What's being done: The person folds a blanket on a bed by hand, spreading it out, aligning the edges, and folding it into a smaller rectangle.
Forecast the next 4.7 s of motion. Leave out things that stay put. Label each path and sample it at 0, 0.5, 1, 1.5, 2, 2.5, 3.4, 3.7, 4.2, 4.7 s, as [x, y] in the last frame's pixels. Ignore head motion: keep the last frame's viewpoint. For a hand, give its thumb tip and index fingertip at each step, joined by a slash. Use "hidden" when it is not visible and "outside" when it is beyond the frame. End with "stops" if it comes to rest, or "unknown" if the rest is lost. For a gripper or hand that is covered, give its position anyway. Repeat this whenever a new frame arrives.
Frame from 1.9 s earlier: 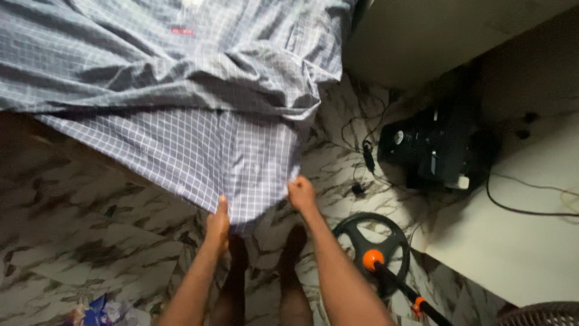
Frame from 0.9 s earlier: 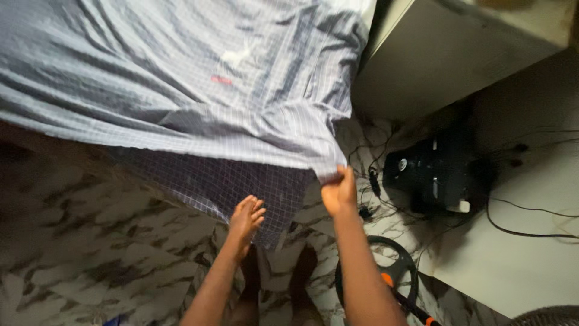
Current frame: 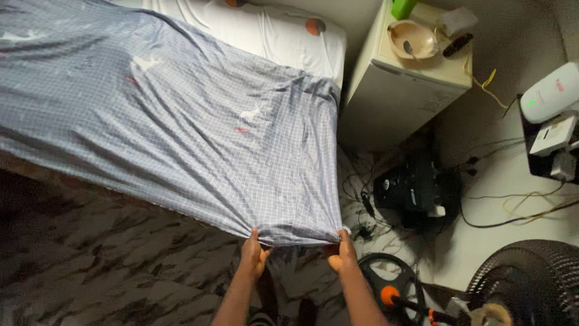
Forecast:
grey checked blanket with deer print: [181, 122] [197, 140] [196, 144] [197, 147] [161, 96] stops
left hand: [254, 229]/[263, 229] [253, 252]/[259, 256] [263, 273]/[257, 273] [252, 276]/[257, 268] [123, 313]/[131, 293] outside outside outside outside outside
right hand: [339, 227]/[331, 226] [354, 254]/[352, 253] [358, 279]/[357, 284] [359, 274]/[358, 275] [288, 232]/[281, 227] [95, 256]/[92, 256] outside outside outside outside

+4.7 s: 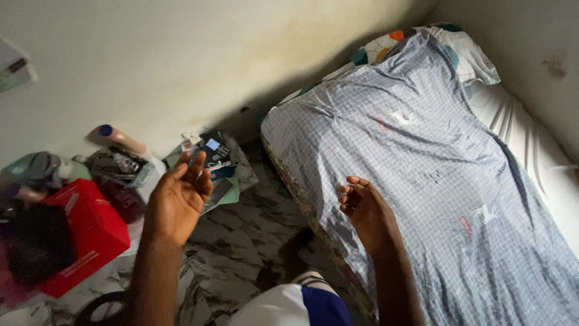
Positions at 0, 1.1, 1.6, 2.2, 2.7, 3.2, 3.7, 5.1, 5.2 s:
grey checked blanket with deer print: [439, 204] [439, 204] [439, 204] [439, 204] [439, 204] [396, 173] [402, 175] [415, 231] [407, 233]
left hand: [183, 168]/[190, 156] [310, 38]/[317, 37] [379, 54]/[384, 57] [413, 83]/[411, 82] [424, 74]/[426, 62] [431, 52]/[437, 39] [429, 49]/[434, 44] [323, 77]/[329, 73] [316, 76]/[322, 71]
right hand: [360, 186]/[349, 181] [434, 141]/[420, 138] [467, 168]/[455, 162] [470, 149]/[466, 149] [474, 128]/[480, 127] [470, 141]/[482, 132] [477, 136]/[481, 137] [428, 237]/[435, 240] [418, 238]/[426, 242]

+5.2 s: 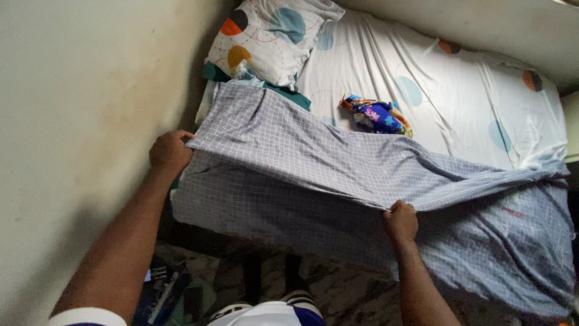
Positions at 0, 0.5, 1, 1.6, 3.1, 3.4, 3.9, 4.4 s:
grey checked blanket with deer print: [371, 199] [367, 204] [367, 202] [372, 204] [350, 216] [354, 215] stops
left hand: [190, 150]/[192, 138] [176, 176]/[178, 174] [177, 178]/[187, 175] [184, 193]/[187, 192] [141, 222]/[148, 218] [145, 223]/[149, 220] [203, 258]/[215, 247] [278, 296]/[295, 280]
right hand: [386, 213]/[393, 211] [380, 237]/[385, 238] [383, 237]/[375, 229] [398, 239]/[388, 226] [370, 304]/[361, 300] [356, 309]/[350, 308] [362, 323]/[355, 309] outside

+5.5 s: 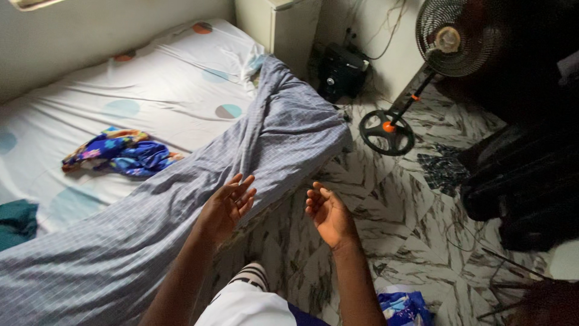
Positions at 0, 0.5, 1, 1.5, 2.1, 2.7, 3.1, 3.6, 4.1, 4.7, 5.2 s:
grey checked blanket with deer print: [172, 222] [172, 222] [172, 222] [172, 222] [236, 194] [236, 177] [241, 183] [240, 181] [239, 186] [234, 180] [226, 185]
left hand: [236, 185]/[240, 175] [256, 126]/[260, 122] [237, 91]/[239, 91] [239, 104]/[239, 105] [257, 120]/[245, 122] [274, 109]/[270, 106] [276, 113]/[270, 112] [280, 111]/[285, 120] [269, 136]/[272, 141] [267, 135]/[271, 140] [266, 148]/[268, 152]
right hand: [324, 190]/[315, 186] [331, 131]/[322, 129] [307, 84]/[300, 86] [284, 86]/[280, 91] [281, 97]/[278, 102] [266, 95]/[275, 87] [276, 95]/[281, 98] [297, 87]/[290, 93] [300, 85]/[306, 81] [324, 84]/[320, 88] [332, 87]/[326, 94]

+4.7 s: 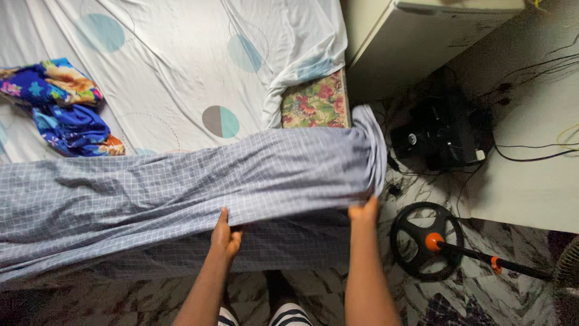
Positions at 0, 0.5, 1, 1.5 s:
grey checked blanket with deer print: [185, 199] [171, 204] [141, 221] [122, 242]
left hand: [224, 209]/[233, 210] [206, 228]/[214, 224] [181, 264]/[196, 254] [187, 286]/[188, 280]
right hand: [368, 185]/[360, 182] [374, 199]/[361, 196] [407, 231]/[392, 221] [423, 269]/[411, 261]

